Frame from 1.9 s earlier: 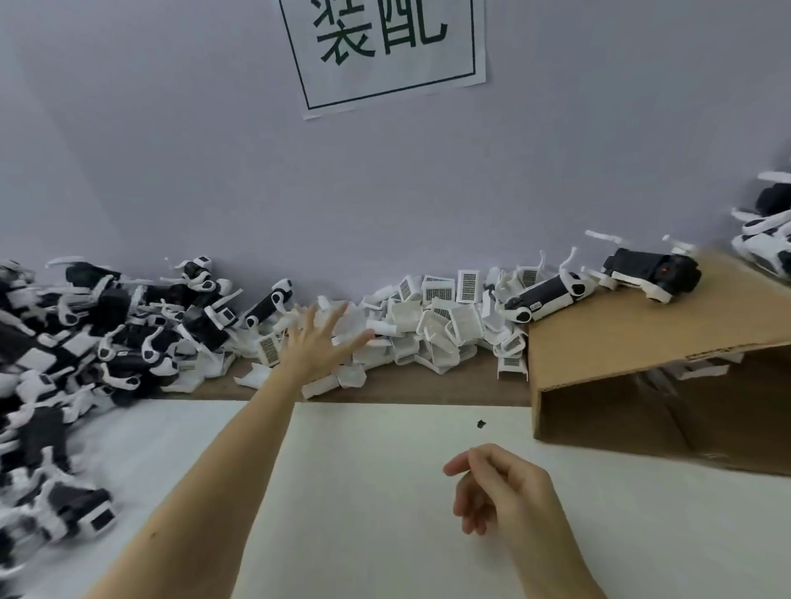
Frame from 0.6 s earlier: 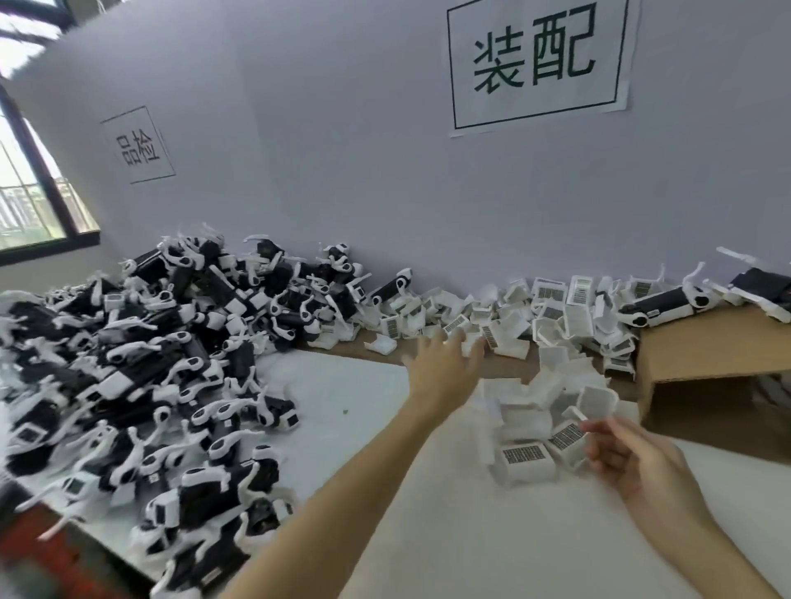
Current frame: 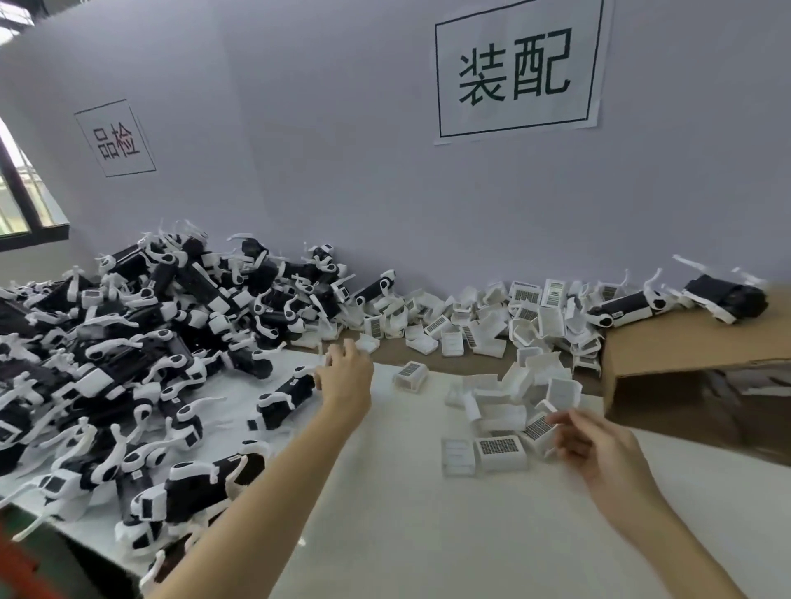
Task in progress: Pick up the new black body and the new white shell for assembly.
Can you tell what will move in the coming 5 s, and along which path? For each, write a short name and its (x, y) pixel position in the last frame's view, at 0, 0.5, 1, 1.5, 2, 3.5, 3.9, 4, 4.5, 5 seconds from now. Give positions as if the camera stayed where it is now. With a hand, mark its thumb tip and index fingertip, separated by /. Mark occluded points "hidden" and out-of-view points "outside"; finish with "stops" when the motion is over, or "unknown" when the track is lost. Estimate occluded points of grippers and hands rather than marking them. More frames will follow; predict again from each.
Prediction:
black and white robot dog body: (285, 398) (504, 388) (526, 417) (536, 405) (578, 428) (531, 399) (520, 394) (520, 392) (543, 403) (533, 408)
left hand: (346, 384)/(353, 359) (500, 407)/(494, 399) (520, 408)/(518, 392) (510, 392)/(498, 357) (561, 441)/(541, 417) (509, 393)/(503, 365) (517, 382)/(515, 374) (514, 390)/(507, 369) (513, 384)/(491, 353) (512, 399)/(503, 369)
right hand: (568, 413)/(548, 424) (572, 414)/(550, 412) (565, 383)/(536, 389) (569, 399)/(553, 384) (596, 396)/(550, 437) (534, 430)/(571, 384) (529, 451)/(509, 396) (537, 444)/(520, 387) (533, 423)/(544, 392) (541, 433)/(552, 389)

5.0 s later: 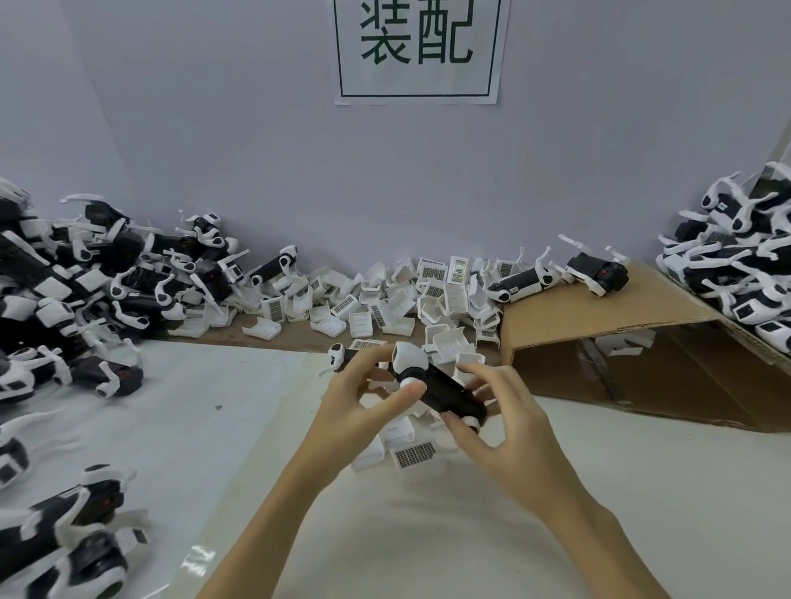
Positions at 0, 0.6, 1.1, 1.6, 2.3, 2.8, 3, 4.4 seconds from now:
black and white robot dog body: (440, 389) (442, 388) (443, 384) (360, 364) (389, 389) (430, 419) (438, 422) (425, 415)
white shell with barcode: (415, 458) (415, 458) (415, 458) (420, 458) (470, 374) (484, 376) (472, 368) (439, 411)
left hand: (418, 382)/(410, 350) (423, 373)/(420, 359) (389, 346)/(412, 332) (339, 340)/(337, 354) (377, 356)/(369, 375) (420, 372)/(414, 393) (428, 375)/(426, 390) (430, 381)/(423, 381)
right hand: (447, 413)/(458, 367) (465, 392)/(440, 385) (464, 397)/(448, 380) (408, 476)/(409, 424) (470, 387)/(463, 380) (470, 389)/(478, 375) (475, 383)/(465, 374) (426, 439)/(429, 387)

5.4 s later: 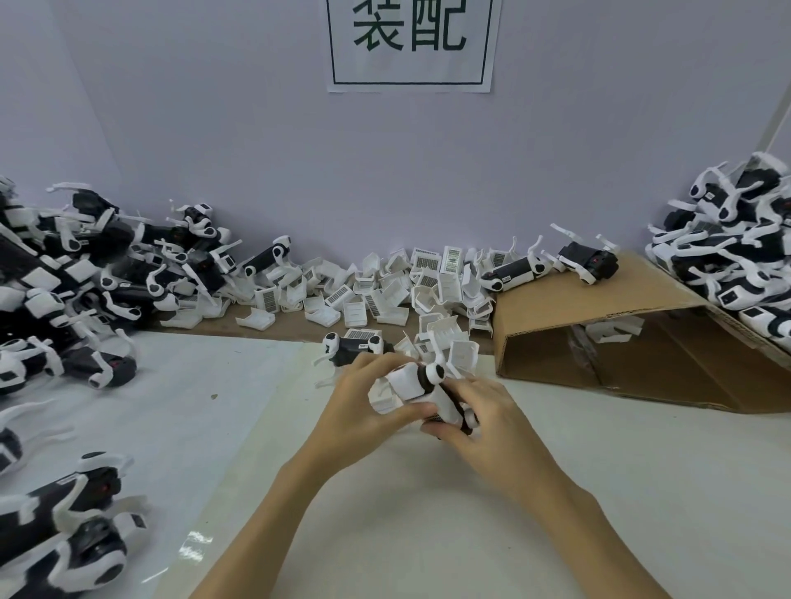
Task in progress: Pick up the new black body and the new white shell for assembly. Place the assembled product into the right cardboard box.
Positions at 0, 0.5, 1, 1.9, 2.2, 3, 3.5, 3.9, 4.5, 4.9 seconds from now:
black and white robot dog body: (430, 394) (426, 385) (453, 391) (448, 394) (439, 389) (425, 403) outside (605, 237) stops
black and white robot dog body: (353, 348) (353, 348) (353, 348) (353, 348) (353, 348) (353, 348) (353, 348) (353, 348) (360, 358) (416, 359)
white shell with barcode: (439, 401) (432, 394) (458, 381) hidden hidden (436, 388) hidden hidden hidden hidden
left hand: (437, 406)/(424, 367) (424, 388)/(408, 348) (430, 398)/(427, 367) (484, 423)/(421, 381) (470, 405)/(418, 388) (395, 352)/(400, 386) (390, 366)/(394, 366) (367, 382)/(349, 338) (326, 356)/(335, 347) (373, 351)/(377, 339)
right hand: (422, 427)/(430, 390) (434, 419)/(434, 387) (493, 365)/(454, 371) (451, 413)/(446, 364) (445, 416)/(443, 372) (431, 416)/(433, 439) (649, 179)/(628, 200) (462, 390)/(445, 399) (456, 399)/(438, 406) (458, 366)/(424, 394)

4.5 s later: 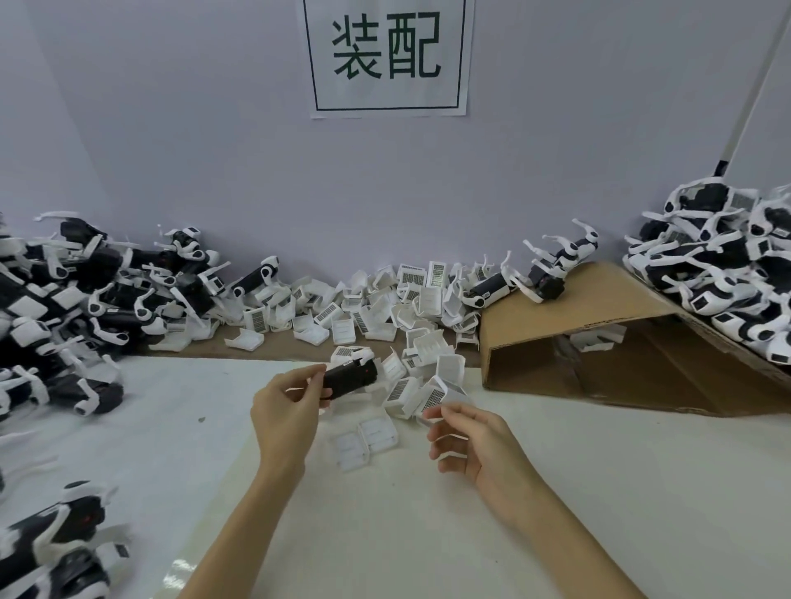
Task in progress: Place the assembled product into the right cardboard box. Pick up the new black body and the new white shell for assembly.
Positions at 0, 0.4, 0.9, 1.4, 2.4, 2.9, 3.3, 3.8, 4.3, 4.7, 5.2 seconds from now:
black and white robot dog body: (344, 377) (396, 376) (435, 399) (411, 386) (415, 393) (409, 402) (428, 400) (424, 412) (429, 412) (423, 410) (376, 416)
left hand: (313, 375)/(321, 366) (357, 369)/(361, 357) (386, 369)/(364, 333) (393, 392)/(393, 363) (354, 353)/(407, 405) (376, 378)/(391, 394) (390, 365)/(409, 393) (403, 380)/(402, 358) (387, 366)/(424, 374) (418, 416)/(417, 381) (338, 348)/(361, 385)
right hand: (441, 414)/(423, 421) (440, 381)/(409, 409) (434, 407)/(436, 384) (422, 422)/(433, 381) (427, 429)/(453, 345) (437, 392)/(445, 376) (452, 384)/(428, 403) (463, 393)/(410, 415) (450, 459)/(429, 407) (436, 440)/(438, 375) (375, 466)/(407, 379)

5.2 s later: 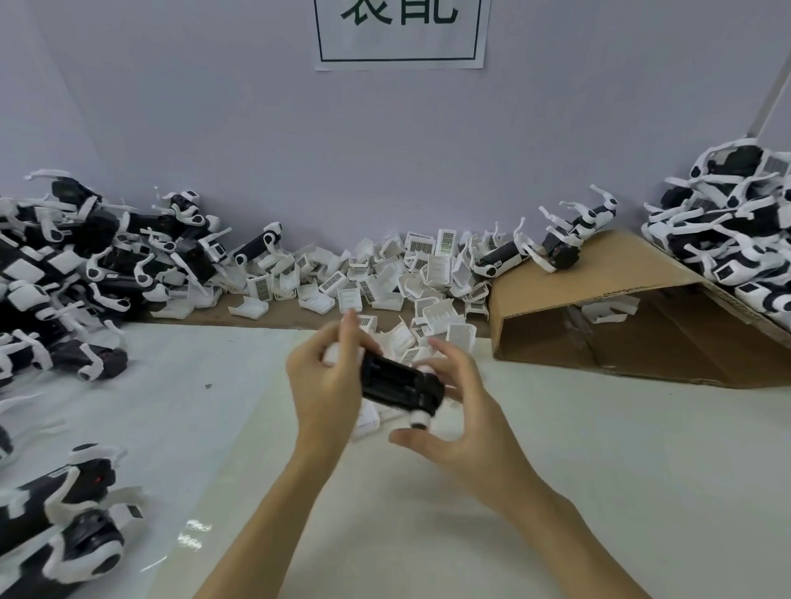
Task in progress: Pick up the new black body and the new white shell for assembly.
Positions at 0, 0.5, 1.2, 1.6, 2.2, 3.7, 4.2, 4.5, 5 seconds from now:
black and white robot dog body: (393, 382) (325, 353) (359, 369) (389, 383) (411, 399) (432, 384) (441, 390) (432, 387) (432, 399)
white shell with barcode: hidden (384, 441) (468, 364) (482, 380) (411, 387) (442, 378) (447, 393) (433, 389) (439, 394)
left hand: (350, 312)/(374, 351) (273, 328)/(303, 337) (309, 334)/(335, 353) (340, 337)/(363, 362) (378, 349)/(390, 360) (433, 361)/(423, 350) (423, 414)/(424, 338) (426, 387)/(412, 332) (427, 413)/(429, 366)
right hand: (390, 432)/(421, 346) (366, 463)/(366, 435) (487, 354)/(469, 347) (462, 371)/(466, 352) (412, 408)/(409, 353) (431, 401)/(436, 353) (441, 400)/(437, 368) (427, 403)/(438, 368) (465, 367)/(443, 384)

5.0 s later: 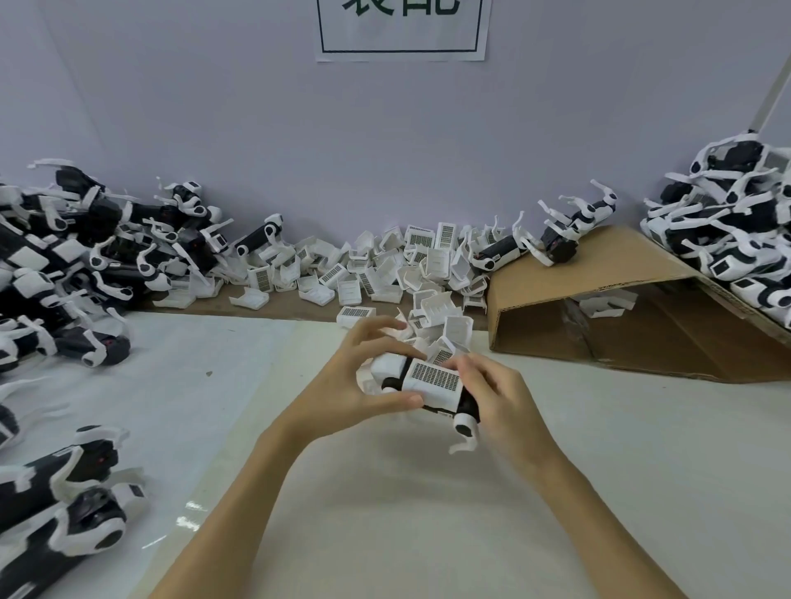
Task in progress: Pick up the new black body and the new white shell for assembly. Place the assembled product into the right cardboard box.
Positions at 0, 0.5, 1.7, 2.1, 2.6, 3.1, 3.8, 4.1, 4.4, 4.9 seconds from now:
black and white robot dog body: (426, 387) (418, 375) outside hidden hidden hidden hidden hidden hidden hidden
black and white robot dog body: (93, 345) (93, 345) (93, 345) (93, 345) (94, 337) (187, 276) (442, 345) (422, 331) stops
left hand: (421, 400)/(424, 355) (423, 361)/(415, 343) (383, 363)/(385, 363) (390, 366)/(387, 367) (166, 336)/(140, 318) (204, 311)/(204, 283) (423, 363)/(401, 306) (409, 338)/(412, 329) (408, 333)/(409, 335) (383, 317)/(423, 343)
right hand: (459, 356)/(438, 373) (422, 395)/(425, 352) (711, 125)/(692, 143) (453, 360)/(435, 359) (413, 380)/(399, 381) (425, 372)/(408, 373) (470, 333)/(445, 337) (454, 342)/(449, 325) (454, 354)/(453, 333) (438, 352)/(457, 320)

